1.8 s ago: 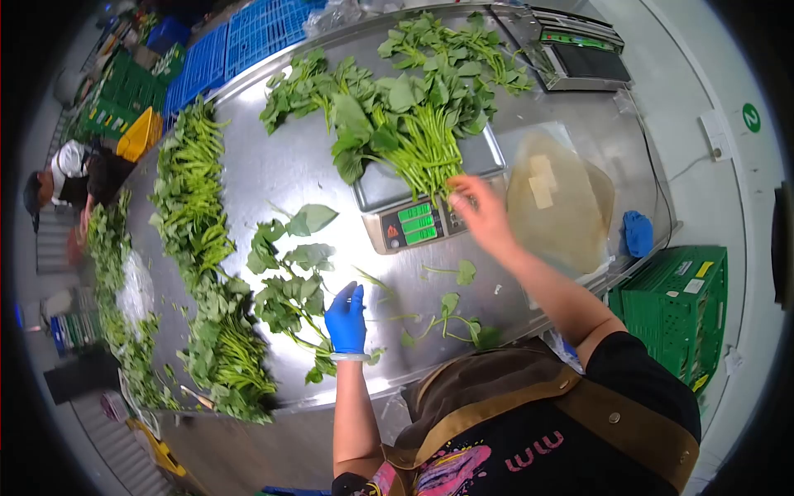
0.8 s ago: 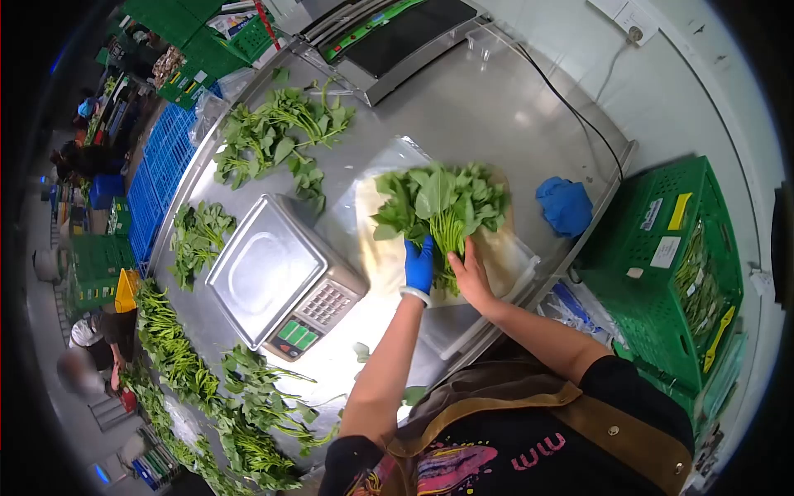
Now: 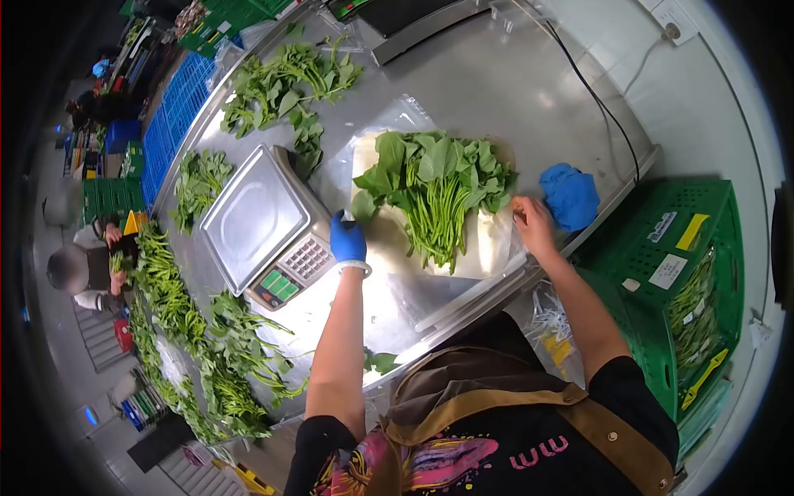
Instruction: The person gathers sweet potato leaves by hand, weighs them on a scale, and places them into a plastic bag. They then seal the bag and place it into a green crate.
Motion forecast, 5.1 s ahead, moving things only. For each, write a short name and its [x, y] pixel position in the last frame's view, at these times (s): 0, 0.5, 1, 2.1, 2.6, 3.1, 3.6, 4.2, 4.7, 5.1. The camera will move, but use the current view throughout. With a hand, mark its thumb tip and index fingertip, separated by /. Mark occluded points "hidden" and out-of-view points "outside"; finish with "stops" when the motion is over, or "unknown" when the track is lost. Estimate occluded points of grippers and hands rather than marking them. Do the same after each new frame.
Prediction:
bunch of sweet potato leaves: [434, 192] [434, 192] [434, 192] [443, 191] [455, 244] [452, 290] [451, 293] [525, 351] [518, 354] [487, 310]
tan translucent wrapping sheet: [432, 221] [433, 220] [431, 212] [445, 215] [435, 260] [422, 293] [428, 295] [528, 349] [518, 348] [489, 293]
clear plastic bag with label: [428, 211] [428, 211] [428, 211] [428, 211] [428, 211] [428, 211] [428, 211] [426, 210] [419, 218] [460, 296]
left hand: [355, 224]/[343, 212] [393, 218]/[393, 214] [365, 205]/[360, 193] [381, 192]/[351, 183] [406, 261]/[402, 248] [417, 321]/[410, 285] [405, 322]/[402, 295] [425, 255]/[430, 240] [426, 266]/[430, 262] [474, 321]/[475, 316]
right hand: [518, 216]/[516, 203] [516, 216]/[513, 205] [516, 214]/[509, 206] [519, 219]/[514, 211] [424, 300]/[426, 296] [438, 328]/[436, 318] [425, 309]/[401, 267] [541, 367]/[532, 338] [527, 352]/[517, 337] [495, 287]/[487, 293]

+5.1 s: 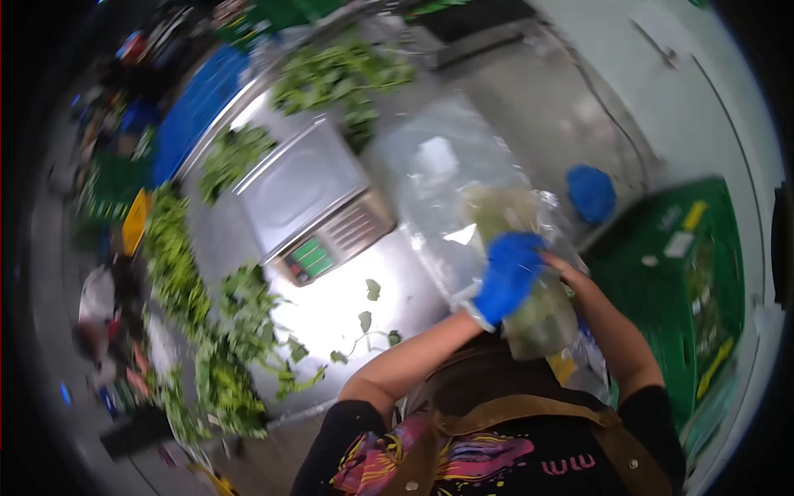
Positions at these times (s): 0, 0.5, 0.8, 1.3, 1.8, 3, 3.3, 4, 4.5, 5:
bunch of sweet potato leaves: [527, 283] [489, 243] [473, 284] [459, 273] [443, 316] [406, 342] [445, 293] [461, 316] [473, 309] [468, 316]
tan translucent wrapping sheet: [524, 275] [508, 226] [481, 249] [450, 222] [467, 285] [449, 112] stops
clear plastic bag with label: [515, 254] [476, 243] [458, 274] [441, 280] [435, 349] [419, 338] [462, 332] [484, 346] [495, 337] [490, 342]
left hand: [536, 265]/[537, 260] [466, 283]/[442, 253] [442, 329]/[464, 332] [387, 308]/[416, 304] [381, 360]/[404, 369] [307, 345]/[335, 355] [428, 401]/[434, 393] [472, 404]/[475, 393] [469, 405]/[479, 399] [475, 410]/[480, 403]
right hand: [541, 252]/[529, 265] [506, 237]/[492, 242] [506, 264]/[493, 254] [519, 253]/[534, 252] [459, 346]/[470, 336] [488, 290]/[485, 284] [540, 357]/[536, 353] [479, 358]/[468, 332] [571, 350]/[570, 343] [483, 422]/[484, 417]

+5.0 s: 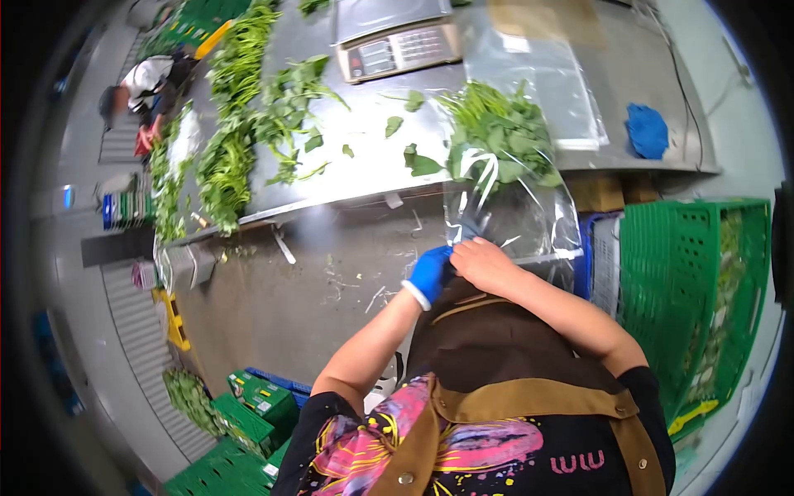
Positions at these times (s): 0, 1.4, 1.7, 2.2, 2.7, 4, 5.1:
bunch of sweet potato leaves: [496, 134] [493, 168] [480, 165] [484, 168] [558, 157] [703, 263] [709, 263]
clear plastic bag with label: [506, 171] [498, 173] [485, 171] [486, 172] [556, 159] [703, 263] [709, 263]
left hand: [454, 259]/[463, 255] [433, 170]/[446, 193] [432, 174]/[445, 189] [432, 175]/[454, 145] [536, 144]/[547, 115] [759, 280]/[768, 263] [628, 167]/[630, 172]
right hand: [457, 270]/[461, 267] [578, 169]/[575, 178] [487, 170]/[492, 137] [516, 188]/[504, 165] [668, 126]/[648, 124] [753, 360]/[758, 346] [670, 380]/[694, 352]

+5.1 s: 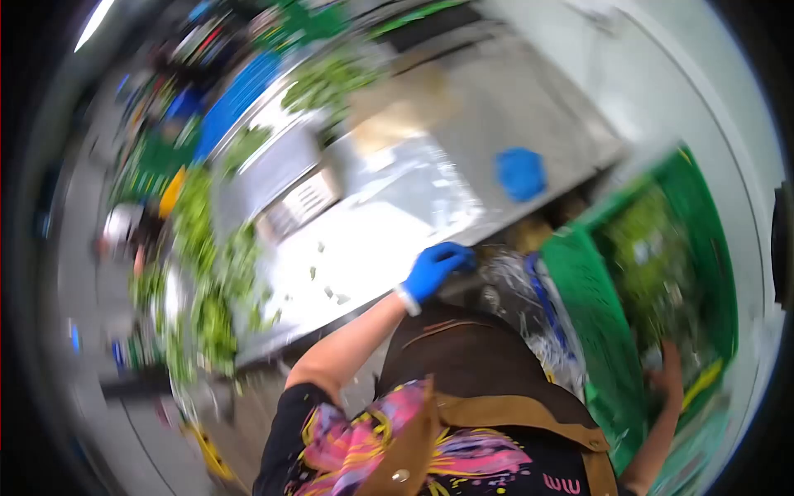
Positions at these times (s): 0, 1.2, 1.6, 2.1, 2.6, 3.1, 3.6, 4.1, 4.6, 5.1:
small bunch of loose leafy stems: [242, 273] [231, 273] [237, 265] [221, 288] [228, 288] [221, 286] [232, 284] [198, 302] [204, 340] [233, 330]
left hand: [462, 257]/[471, 256] [242, 301]/[245, 303] [250, 292]/[238, 295] [229, 297]/[233, 291] [235, 292]/[238, 289] [233, 289]/[234, 289] [233, 289]/[235, 285] [206, 298]/[209, 294] [214, 332]/[215, 331] [236, 319]/[237, 317]
right hand: [646, 377]/[664, 339] [250, 262]/[254, 259] [262, 279]/[265, 272] [226, 253]/[228, 255] [227, 272]/[230, 272] [213, 261]/[216, 263] [239, 277]/[243, 272] [239, 283]/[239, 273] [247, 300]/[247, 296] [240, 313]/[236, 310]

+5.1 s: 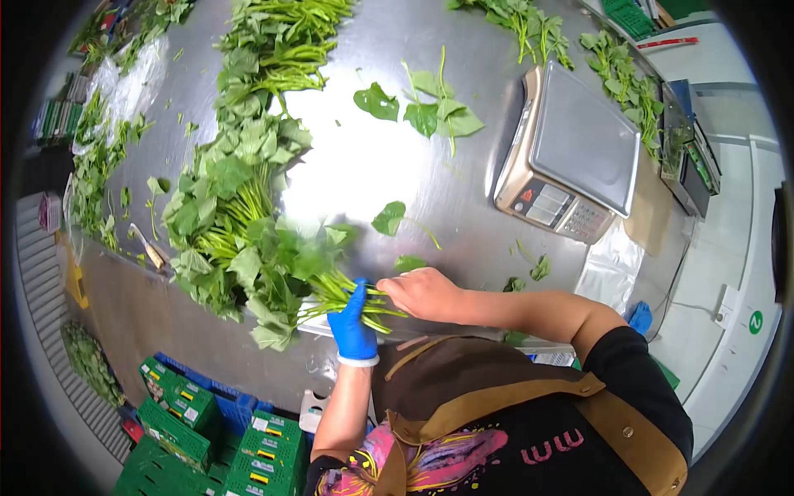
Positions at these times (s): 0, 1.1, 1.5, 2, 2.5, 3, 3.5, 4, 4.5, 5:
small bunch of loose leafy stems: [304, 279] [385, 173] [653, 143] [598, 114] [590, 138] stops
large bunch of sweet potato leaves: [230, 205] [230, 205] [230, 205] [230, 205] [222, 208] [226, 197] [372, 214] [377, 216] [354, 220] [354, 220]
handful of sweet potato leaves: hidden hidden hidden hidden hidden hidden hidden [449, 183] [599, 125] [607, 141]
left hand: [358, 290]/[352, 279] [383, 204]/[378, 191] [424, 252]/[407, 213] [244, 291]/[241, 287] [224, 257]/[216, 254] [236, 236]/[228, 228] [359, 285]/[355, 268] [415, 263]/[413, 246] [527, 221]/[525, 196] [588, 151]/[576, 135]
right hand: [395, 298]/[388, 287] [375, 211]/[374, 188] [607, 140]/[616, 128] [539, 156]/[543, 115] [241, 211]/[256, 199] [249, 225]/[257, 214] [433, 226]/[438, 217] [441, 224]/[435, 214] [582, 202]/[590, 176] [602, 183]/[603, 170]

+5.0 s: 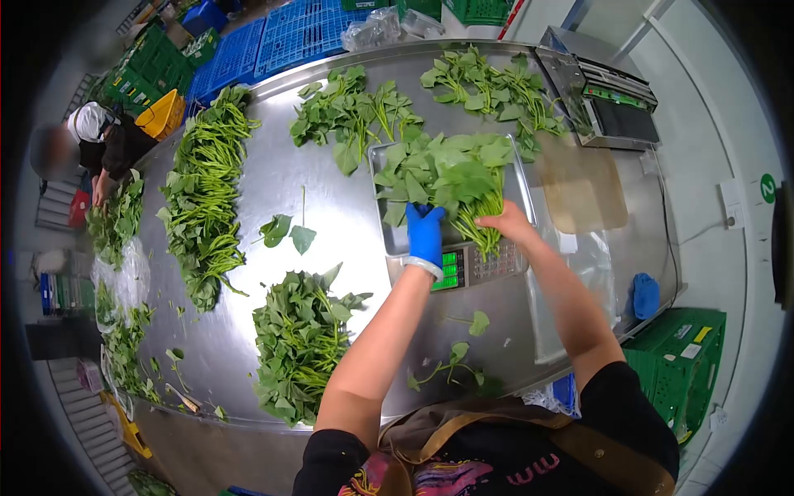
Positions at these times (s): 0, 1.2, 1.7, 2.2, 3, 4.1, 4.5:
large bunch of sweet potato leaves: [304, 345] [295, 346] [291, 353] [300, 345] [290, 354] [302, 344] [302, 344]
handful of sweet potato leaves: [449, 184] [473, 174] stops
handful of sweet potato leaves: hidden [326, 297] [303, 302] [314, 300] [309, 270] [421, 180] [421, 180]
left hand: [437, 206]/[424, 197] [310, 380]/[303, 362] [310, 381]/[304, 364] [318, 365]/[316, 343] [327, 353]/[325, 330] [378, 366]/[376, 348] [482, 383]/[483, 361]
right hand: [475, 222]/[477, 205] [331, 331]/[332, 322] [313, 328]/[317, 317] [324, 339]/[324, 326] [327, 311]/[322, 306] [548, 256]/[557, 240] [563, 225]/[565, 219]

